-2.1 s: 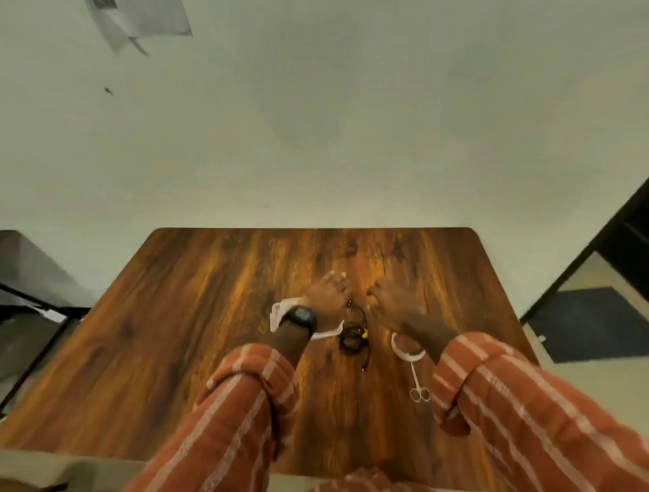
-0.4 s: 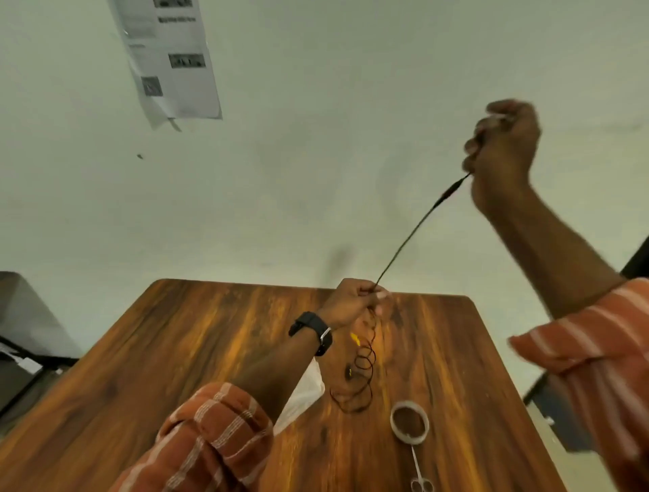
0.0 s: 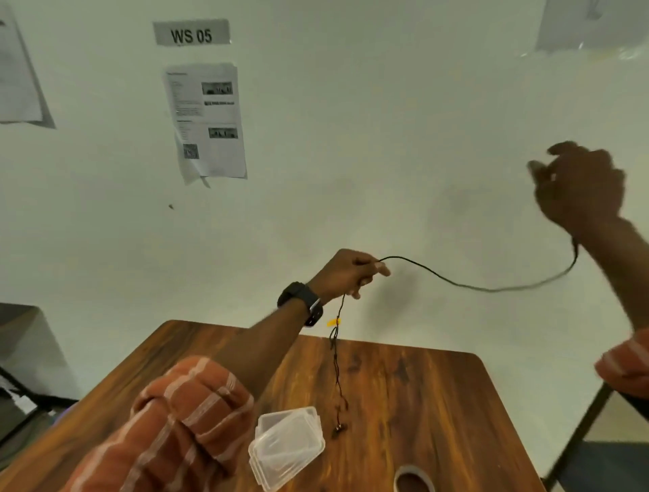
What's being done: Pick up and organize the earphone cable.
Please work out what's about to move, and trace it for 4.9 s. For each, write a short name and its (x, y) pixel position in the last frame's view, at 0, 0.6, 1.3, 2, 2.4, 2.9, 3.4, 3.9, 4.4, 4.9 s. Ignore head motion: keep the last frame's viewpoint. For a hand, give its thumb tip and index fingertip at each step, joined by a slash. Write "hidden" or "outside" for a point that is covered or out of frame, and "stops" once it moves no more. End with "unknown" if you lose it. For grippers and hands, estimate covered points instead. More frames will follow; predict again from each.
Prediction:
black earphones with yellow tie: (350, 289) (322, 253) (354, 225) (415, 221) (450, 128) (406, 199) (384, 289) (394, 244) (380, 236) (377, 239)
left hand: (386, 262)/(391, 273) (321, 251)/(320, 259) (348, 152)/(342, 176) (377, 200)/(371, 204) (310, 190)/(313, 195) (307, 185)/(311, 202) (350, 221)/(349, 215) (329, 207)/(335, 206) (307, 185)/(303, 167) (255, 254)/(262, 246)
right hand: (506, 158)/(532, 151) (490, 210)/(490, 222) (464, 159)/(472, 157) (393, 136)/(393, 151) (473, 109)/(485, 125) (458, 168)/(463, 178) (357, 208)/(357, 217) (366, 215)/(364, 226) (384, 239)/(374, 244) (381, 226)/(379, 230)

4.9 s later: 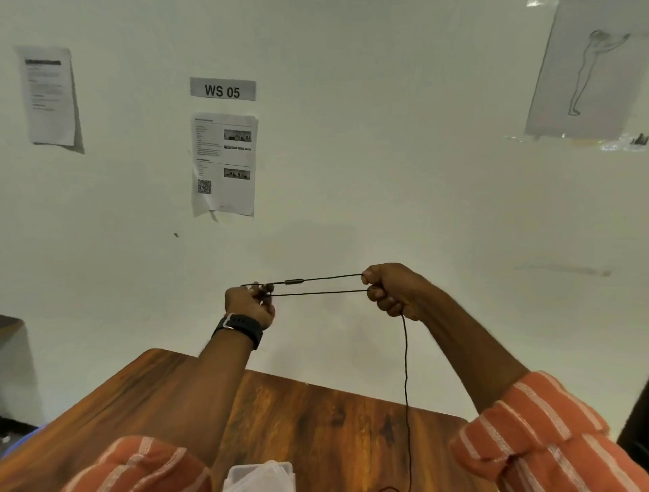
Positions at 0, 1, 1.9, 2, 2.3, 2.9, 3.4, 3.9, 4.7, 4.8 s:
black earphones with yellow tie: (370, 291) (306, 334) (308, 355) (312, 364) (302, 371) (320, 354) (346, 415) (379, 392) (375, 384) (370, 378)
left hand: (252, 293)/(259, 286) (302, 262)/(317, 271) (325, 299)/(324, 299) (325, 303)/(327, 300) (318, 297)/(331, 301) (259, 262)/(304, 281) (303, 323)/(302, 356) (245, 364)/(238, 365) (347, 356)/(342, 296) (349, 352)/(350, 311)
right hand: (375, 279)/(372, 282) (313, 302)/(310, 277) (334, 292)/(330, 289) (339, 287)/(332, 292) (353, 273)/(345, 294) (367, 296)/(356, 312) (322, 368)/(318, 395) (389, 377)/(381, 362) (344, 329)/(334, 323) (347, 321)/(338, 313)

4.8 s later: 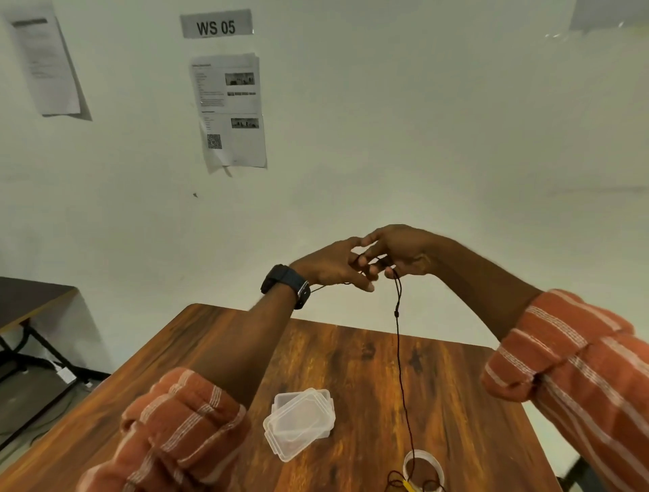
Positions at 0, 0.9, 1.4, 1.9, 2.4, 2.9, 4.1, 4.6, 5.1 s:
black earphones with yellow tie: (396, 309) (405, 101) (363, 253) (367, 211) (363, 203) (370, 211) (333, 161) (339, 244) (344, 249)
left hand: (374, 286)/(372, 249) (306, 227)/(311, 244) (318, 157)/(337, 150) (338, 164)/(339, 142) (335, 121)/(356, 123) (363, 196)/(397, 213) (309, 68)/(334, 73) (338, 230)/(337, 248) (353, 225)/(365, 240)
right hand: (370, 258)/(361, 251) (421, 66)/(421, 68) (400, 133)/(396, 153) (368, 198)/(357, 210) (364, 204)/(352, 214) (399, 156)/(390, 174) (367, 303)/(350, 315) (463, 233)/(451, 249) (356, 268)/(382, 233)

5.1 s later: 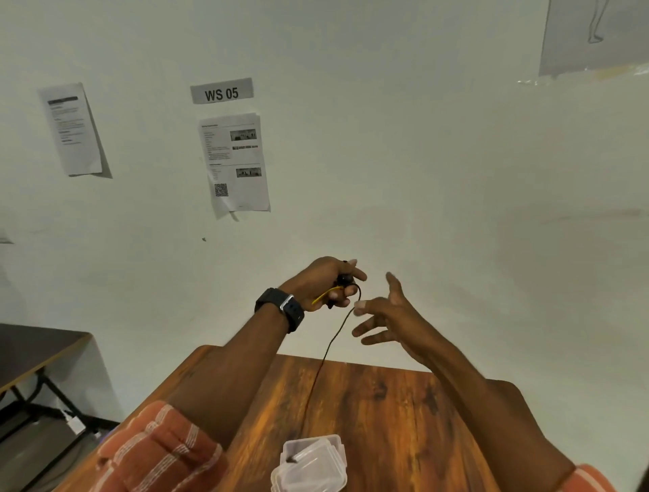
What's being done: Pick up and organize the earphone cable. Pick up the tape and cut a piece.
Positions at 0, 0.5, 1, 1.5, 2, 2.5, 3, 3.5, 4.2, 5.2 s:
black earphones with yellow tie: (342, 290) (312, 298) (309, 302) (346, 297) (336, 315) (334, 298) (358, 361) (349, 394) outside outside
left hand: (349, 267)/(361, 280) (326, 272)/(339, 286) (321, 280)/(331, 294) (343, 273)/(364, 287) (341, 299)/(348, 319) (332, 260)/(360, 273) (361, 330)/(381, 369) (339, 358)/(342, 386) outside outside
right hand: (352, 310)/(377, 273) (353, 270)/(351, 276) (351, 276)/(352, 285) (375, 267)/(370, 283) (384, 309)/(377, 320) (354, 336)/(347, 349) (367, 322)/(365, 327) (355, 387)/(352, 394) outside outside

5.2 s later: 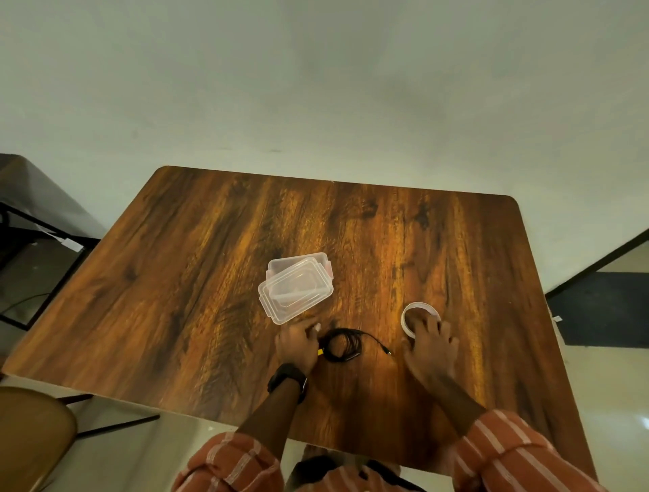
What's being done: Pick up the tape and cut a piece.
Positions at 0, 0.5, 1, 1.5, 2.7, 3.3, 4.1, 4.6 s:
white tape roll: (420, 320) (387, 318) (405, 413) hidden hidden hidden hidden (415, 330)
left hand: (316, 326)/(316, 323) (348, 298)/(339, 272) (349, 270)/(355, 242) (340, 270)/(331, 241) (330, 260)/(325, 240) (308, 251)/(319, 232) (308, 250)/(322, 243) (331, 252)/(351, 214)
right hand: (410, 342)/(414, 320) (387, 321)/(383, 310) (390, 295)/(381, 286) (360, 334)/(365, 303) (380, 280)/(358, 262) (372, 281)/(365, 262) (373, 281)/(363, 258) (420, 243)/(404, 235)

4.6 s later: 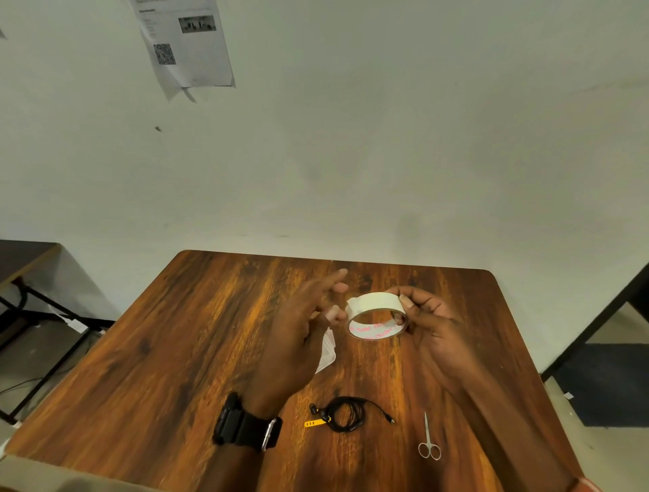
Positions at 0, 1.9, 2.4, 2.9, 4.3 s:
white tape roll: (376, 315) (366, 334) (352, 327) (337, 319) (331, 307)
small metal scissors: (428, 440) (426, 440) (429, 444) (433, 448) (370, 288)
left hand: (335, 306)/(348, 278) (332, 270)/(336, 271) unknown
right hand: (399, 300)/(386, 294) (406, 462)/(418, 426) unknown

